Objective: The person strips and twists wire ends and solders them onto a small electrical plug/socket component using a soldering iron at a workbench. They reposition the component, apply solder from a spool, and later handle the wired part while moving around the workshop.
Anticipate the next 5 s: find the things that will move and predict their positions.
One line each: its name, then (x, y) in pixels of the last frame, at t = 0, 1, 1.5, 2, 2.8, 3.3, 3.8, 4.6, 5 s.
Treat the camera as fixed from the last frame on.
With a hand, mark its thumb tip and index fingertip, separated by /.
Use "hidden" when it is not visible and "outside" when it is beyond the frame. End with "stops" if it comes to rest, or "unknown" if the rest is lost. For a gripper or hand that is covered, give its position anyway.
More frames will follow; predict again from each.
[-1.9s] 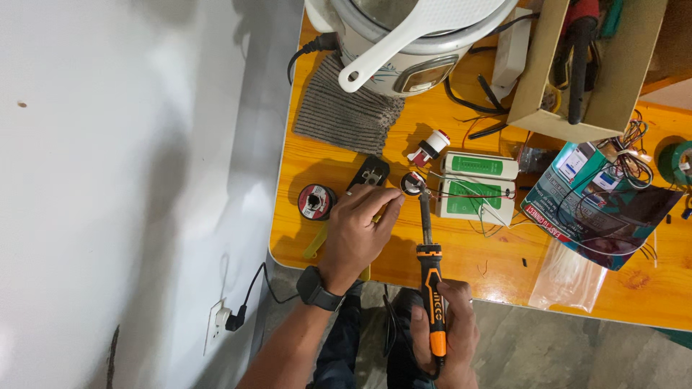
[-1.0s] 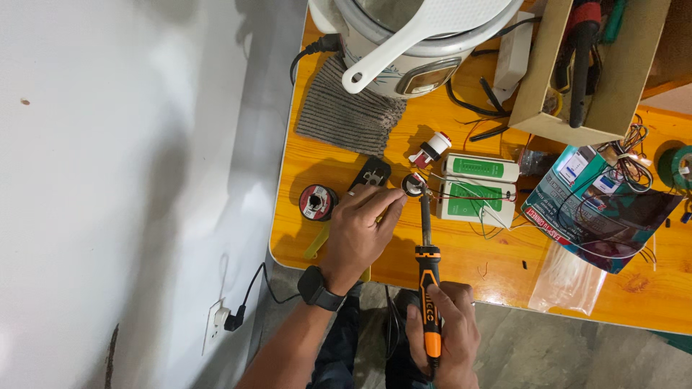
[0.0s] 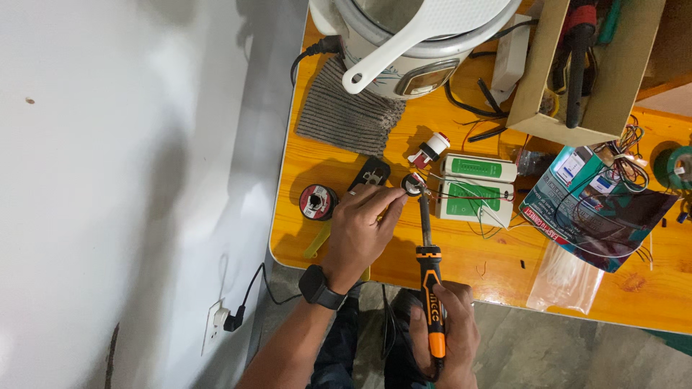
orange and black soldering iron: (430, 270) (430, 269) (430, 269) (457, 276) (427, 288) (422, 279) stops
left hand: (402, 201)/(401, 192) (405, 202)/(402, 193) (404, 202)/(403, 192) (402, 204)/(400, 195) (402, 213)/(398, 204) (402, 216)/(401, 207) stops
right hand: (419, 306)/(441, 287) (421, 305)/(442, 285) (419, 302)/(440, 282) (426, 305)/(442, 298) (430, 323)/(437, 288) (424, 311)/(431, 279) stops

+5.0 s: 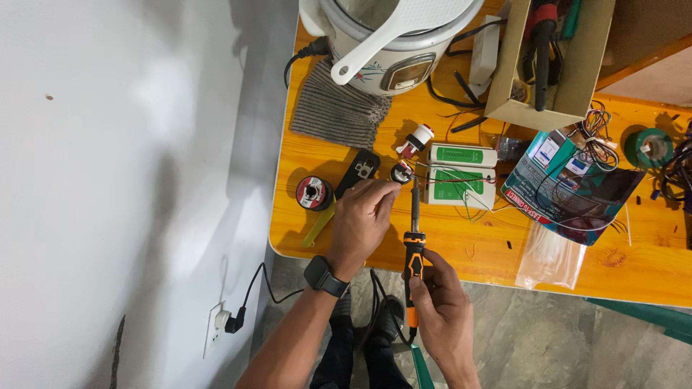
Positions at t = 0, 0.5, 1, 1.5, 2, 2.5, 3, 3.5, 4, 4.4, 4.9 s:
orange and black soldering iron: (414, 252) (413, 253) (414, 253) (413, 253) (415, 253) (412, 255) (415, 255) (420, 257) (418, 267) (429, 277) (356, 288)
left hand: (396, 192)/(396, 184) (397, 192)/(397, 184) (397, 192)/(396, 184) (398, 192)/(398, 183) (398, 193)/(398, 184) (399, 194)/(401, 185) (397, 194)/(398, 187) (397, 193)/(399, 185) (396, 195)/(398, 186) (363, 217)/(361, 201) (289, 321)/(296, 317)
right hand: (416, 282)/(424, 255) (416, 282)/(424, 255) (415, 281)/(423, 253) (416, 281)/(422, 254) (419, 282)/(424, 255) (412, 282)/(421, 256) (412, 281)/(422, 256) (419, 286)/(430, 260) (419, 296)/(428, 269) (432, 311)/(437, 281) (353, 330)/(355, 293)

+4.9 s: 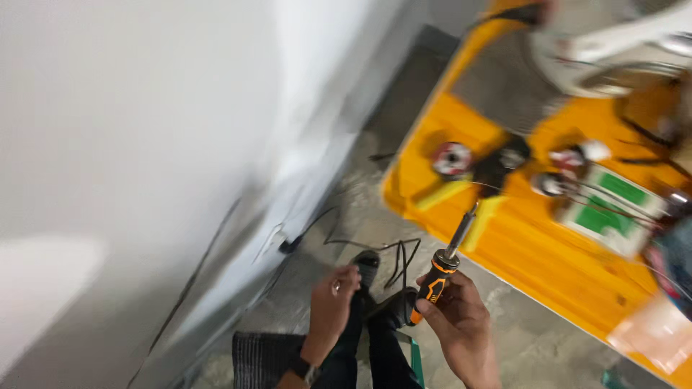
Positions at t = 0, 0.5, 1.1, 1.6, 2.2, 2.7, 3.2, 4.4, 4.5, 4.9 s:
orange and black soldering iron: (440, 270) (332, 289) (319, 296) (328, 287) (384, 220) (341, 176) (444, 187) (494, 178) (497, 177) (508, 150)
white plug adapter: (278, 241) (278, 241) (273, 264) (279, 274) (343, 231) (311, 217) (423, 242) (495, 229) (498, 230) (500, 205)
red-labelled solder spool: (452, 161) (452, 161) (452, 161) (452, 161) (452, 161) (452, 161) (605, 249) (646, 327) (639, 327) (672, 315)
left hand: (350, 273)/(355, 272) (260, 273)/(273, 273) (262, 264)/(275, 257) (281, 284)/(284, 273) (338, 249)/(337, 222) (338, 229)/(318, 201) (396, 246)/(411, 216) (457, 252)/(489, 218) (460, 254)/(491, 220) (496, 284)/(519, 260)
right hand: (423, 307)/(436, 274) (319, 319)/(326, 290) (301, 331)/(311, 305) (314, 331)/(324, 299) (358, 267)/(362, 246) (422, 182)/(454, 142) (596, 260)/(654, 230) (663, 333)/outside (658, 333)/outside (680, 323)/outside

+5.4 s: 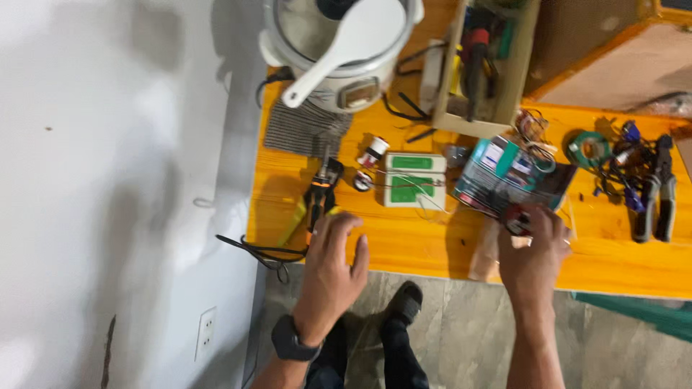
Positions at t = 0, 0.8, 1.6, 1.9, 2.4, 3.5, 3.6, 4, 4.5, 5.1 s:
red-labelled solder spool: (519, 221) (496, 216) stops
push button with red and black wires: (363, 182) hidden (601, 247) (681, 237) (632, 219) outside outside outside (685, 209) (639, 204)
left hand: (362, 238)/(355, 219) (441, 167)/(436, 165) outside outside (689, 197)/(675, 181) outside outside outside (641, 231)/(630, 218) (506, 225)/(501, 217)
right hand: (500, 227)/(523, 204) (586, 275)/(585, 264) (681, 249)/(652, 241) outside outside/(689, 203) outside outside outside outside/(691, 185) (570, 225)/(561, 224)

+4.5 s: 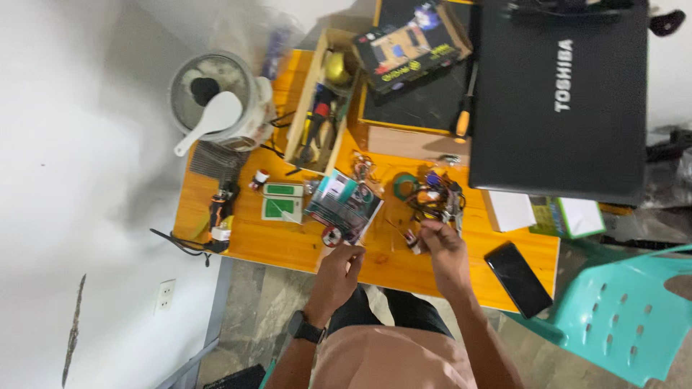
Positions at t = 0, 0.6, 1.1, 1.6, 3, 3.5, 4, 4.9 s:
push button with red and black wires: (414, 242) (399, 239) stops
push button with white wires: (259, 179) (259, 179) (259, 179) (254, 179) (309, 178) (306, 193) (313, 188) (246, 149)
left hand: (361, 256)/(361, 248) (294, 248)/(297, 243) (289, 247)/(288, 243) (254, 183)/(246, 171) (292, 203)/(297, 197) (312, 212)/(302, 212) (310, 199)/(306, 198) (251, 169)/(262, 161)
right hand: (425, 230)/(420, 227) (358, 248)/(359, 246) (316, 249)/(320, 228) (356, 227)/(360, 215) (296, 228)/(300, 205) (330, 229)/(333, 222) (325, 238)/(334, 225) (313, 231)/(308, 194)

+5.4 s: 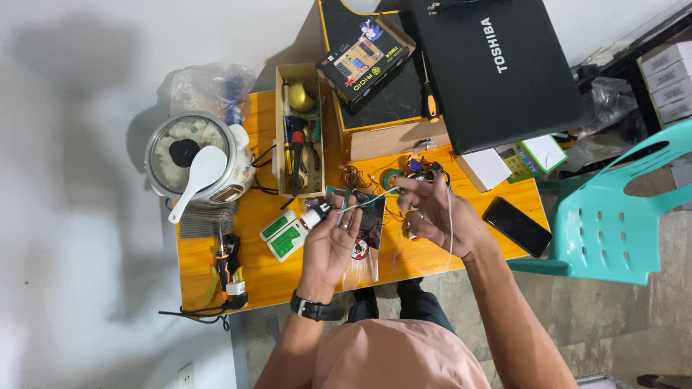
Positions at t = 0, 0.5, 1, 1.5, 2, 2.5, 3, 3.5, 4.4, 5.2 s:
push button with white wires: (316, 214) (337, 209) (368, 197) (368, 197) hidden hidden hidden hidden hidden hidden
left hand: (333, 211)/(332, 198) (351, 208)/(350, 200) (372, 226)/(376, 223) (491, 246)/(490, 243) outside outside outside outside outside outside
right hand: (445, 176)/(400, 187) (454, 218)/(448, 221) (468, 210)/(467, 202) (585, 278)/(593, 265) outside outside outside outside outside outside

